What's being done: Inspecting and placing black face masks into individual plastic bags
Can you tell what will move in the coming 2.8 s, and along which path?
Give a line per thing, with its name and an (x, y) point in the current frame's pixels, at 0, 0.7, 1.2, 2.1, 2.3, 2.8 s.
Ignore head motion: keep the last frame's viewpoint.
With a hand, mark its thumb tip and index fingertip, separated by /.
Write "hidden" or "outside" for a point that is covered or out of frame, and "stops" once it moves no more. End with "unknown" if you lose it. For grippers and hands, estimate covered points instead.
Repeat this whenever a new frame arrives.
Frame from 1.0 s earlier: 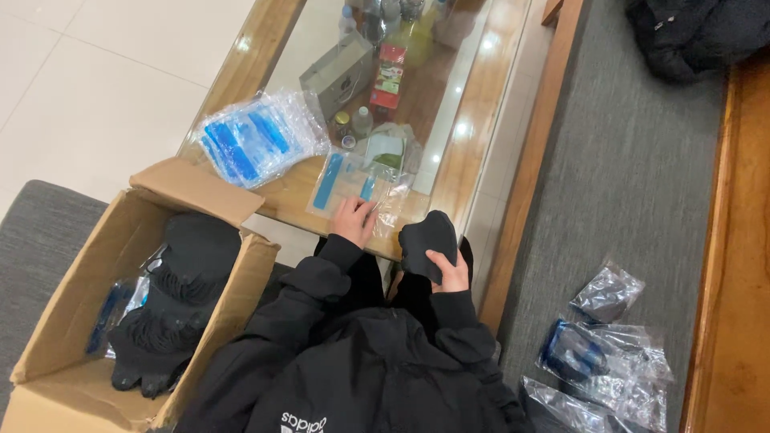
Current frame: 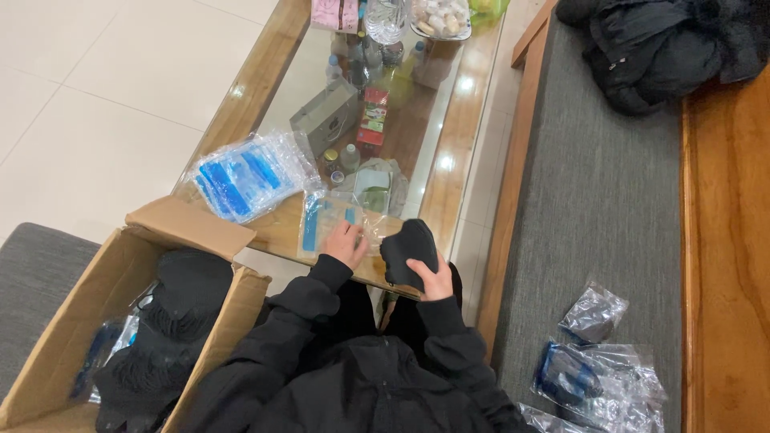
stack of black face masks: (409, 251) (387, 258) (392, 248) (384, 258) (384, 248) (379, 235)
clear plastic bag with blue stripe: (340, 225) (355, 209) (373, 209) (364, 226) (369, 226) (373, 232)
left hand: (362, 235)/(362, 232) (368, 241)/(367, 241) (383, 247)/(380, 249) (373, 258)/(363, 237) (386, 258)/(376, 245) (383, 260)/(386, 252)
right hand: (402, 260)/(420, 245) (372, 261)/(385, 244) (381, 255)/(390, 238) (385, 270)/(392, 243) (391, 256)/(406, 239) (398, 253)/(407, 238)

